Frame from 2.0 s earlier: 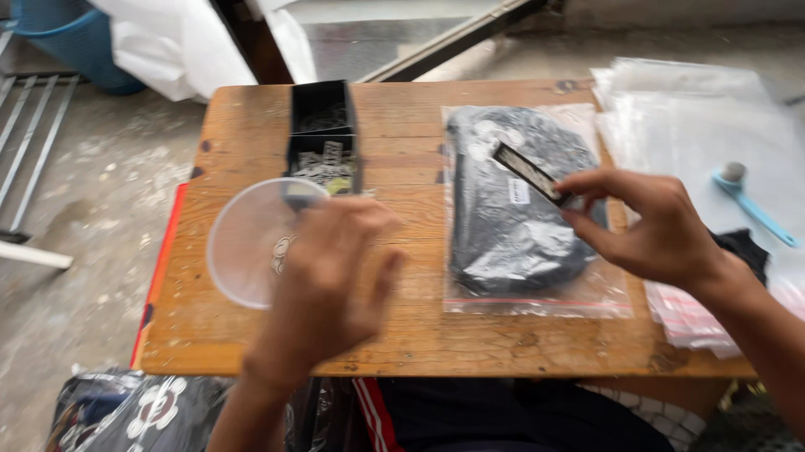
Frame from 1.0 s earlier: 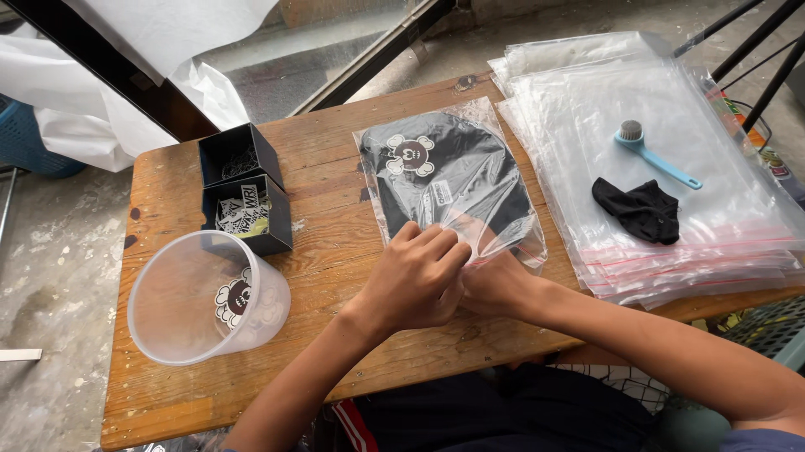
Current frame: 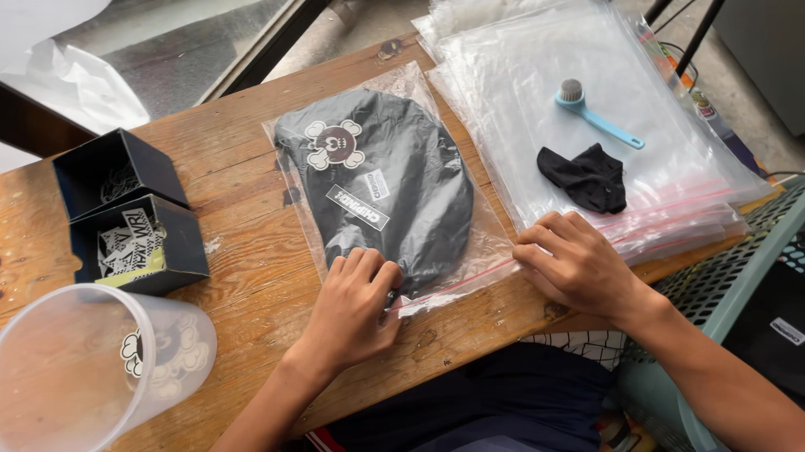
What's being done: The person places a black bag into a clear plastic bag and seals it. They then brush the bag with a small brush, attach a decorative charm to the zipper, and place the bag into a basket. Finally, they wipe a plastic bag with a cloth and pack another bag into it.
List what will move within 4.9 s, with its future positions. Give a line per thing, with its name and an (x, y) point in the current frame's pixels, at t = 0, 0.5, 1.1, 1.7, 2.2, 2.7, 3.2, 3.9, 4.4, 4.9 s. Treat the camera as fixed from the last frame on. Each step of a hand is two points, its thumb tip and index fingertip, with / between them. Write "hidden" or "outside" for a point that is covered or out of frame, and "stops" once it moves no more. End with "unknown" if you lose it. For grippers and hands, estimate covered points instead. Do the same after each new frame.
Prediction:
right hand: (519, 252)/(519, 257) (514, 258)/(521, 267) (507, 261)/(510, 268) (496, 265)/(504, 275) (489, 272)/(497, 280) (492, 271)/(500, 283) (486, 278)/(486, 280) (480, 283)/(483, 281) (476, 281)/(477, 284) (465, 282)/(469, 288)

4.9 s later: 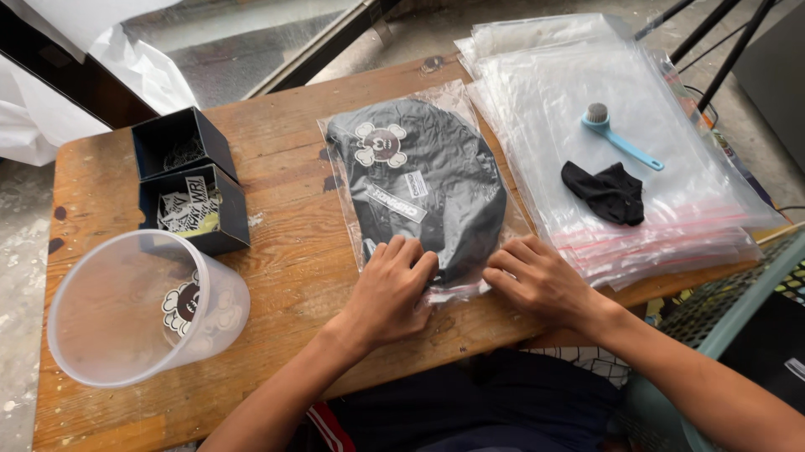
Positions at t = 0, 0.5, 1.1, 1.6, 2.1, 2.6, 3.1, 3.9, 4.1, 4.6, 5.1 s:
left hand: (428, 299)/(425, 277) (430, 293)/(424, 276) (430, 291)/(423, 276) (429, 290)/(423, 277) (429, 291)/(423, 278) (431, 295)/(424, 278) (428, 293)/(422, 276) (409, 301)/(413, 275) (410, 300)/(413, 273) (405, 302)/(409, 275) (394, 308)/(405, 276)
right hand: (489, 272)/(492, 279) (496, 271)/(499, 277) (481, 277)/(487, 282) (480, 274)/(485, 276) (474, 274)/(480, 280) (472, 276)/(474, 281) (459, 279)/(465, 286) (445, 280)/(449, 285) (439, 282)/(442, 286) (429, 285)/(437, 290) (420, 287)/(426, 293)

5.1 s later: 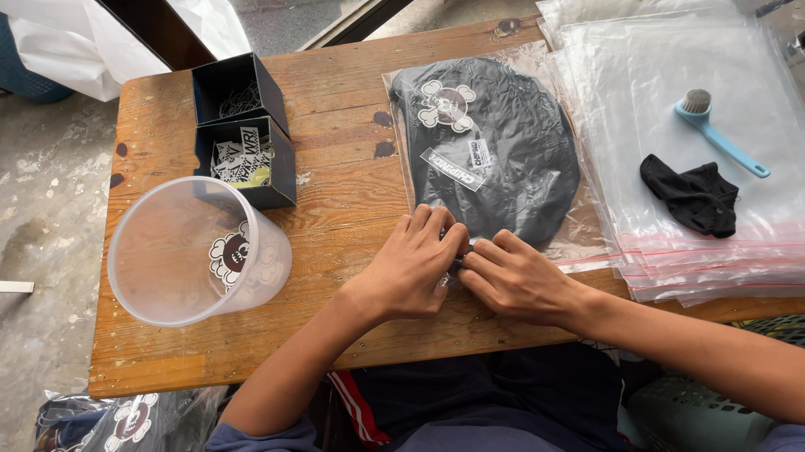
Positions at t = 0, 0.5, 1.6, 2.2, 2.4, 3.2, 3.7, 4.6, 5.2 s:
clear zip bag containing black fabric bag: (487, 162) (486, 161) (484, 194) (532, 202) (519, 216) (467, 241) (469, 243) (483, 246) (483, 243)
rectangular black-and-white logo sticker: (452, 169) (452, 169) (439, 187) (516, 169) hidden hidden hidden hidden hidden
left hand: (436, 287)/(452, 256) (433, 291)/(447, 254) (512, 321)/(496, 279) (536, 248)/(543, 202) (549, 246)/(541, 217) (478, 221)/(475, 156) (468, 232)/(465, 168) (485, 275)/(457, 241) (486, 281)/(465, 235)
right hand: (469, 270)/(473, 277) (462, 274)/(467, 278) (476, 102)/(476, 71) (634, 146)/(638, 145) (620, 160)/(575, 163) (449, 293)/(463, 190) (448, 294)/(464, 197) (449, 170)/(451, 152) (408, 163)/(419, 167)

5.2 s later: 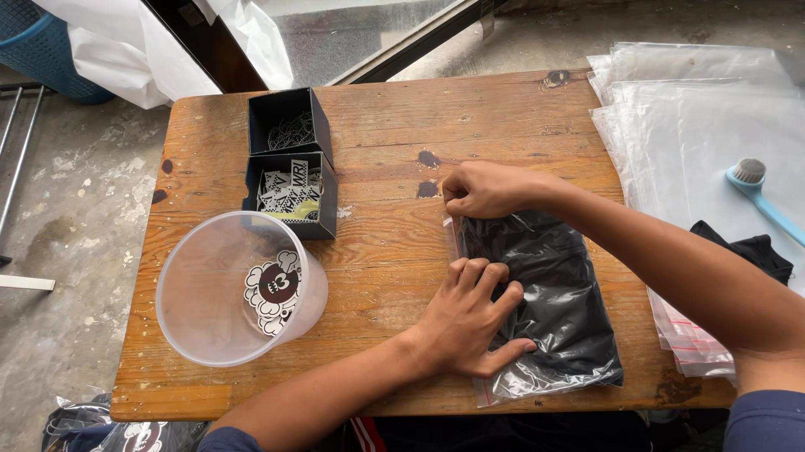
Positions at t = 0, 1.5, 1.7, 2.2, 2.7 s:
left hand: (535, 345)/(515, 292) (539, 345)/(520, 292) (535, 344)/(519, 295) (534, 343)/(520, 294) (518, 316)/(520, 295)
right hand: (454, 208)/(465, 213) (458, 208)/(467, 213) (451, 217)/(474, 218) (457, 224)/(473, 225) (468, 222)/(472, 217)

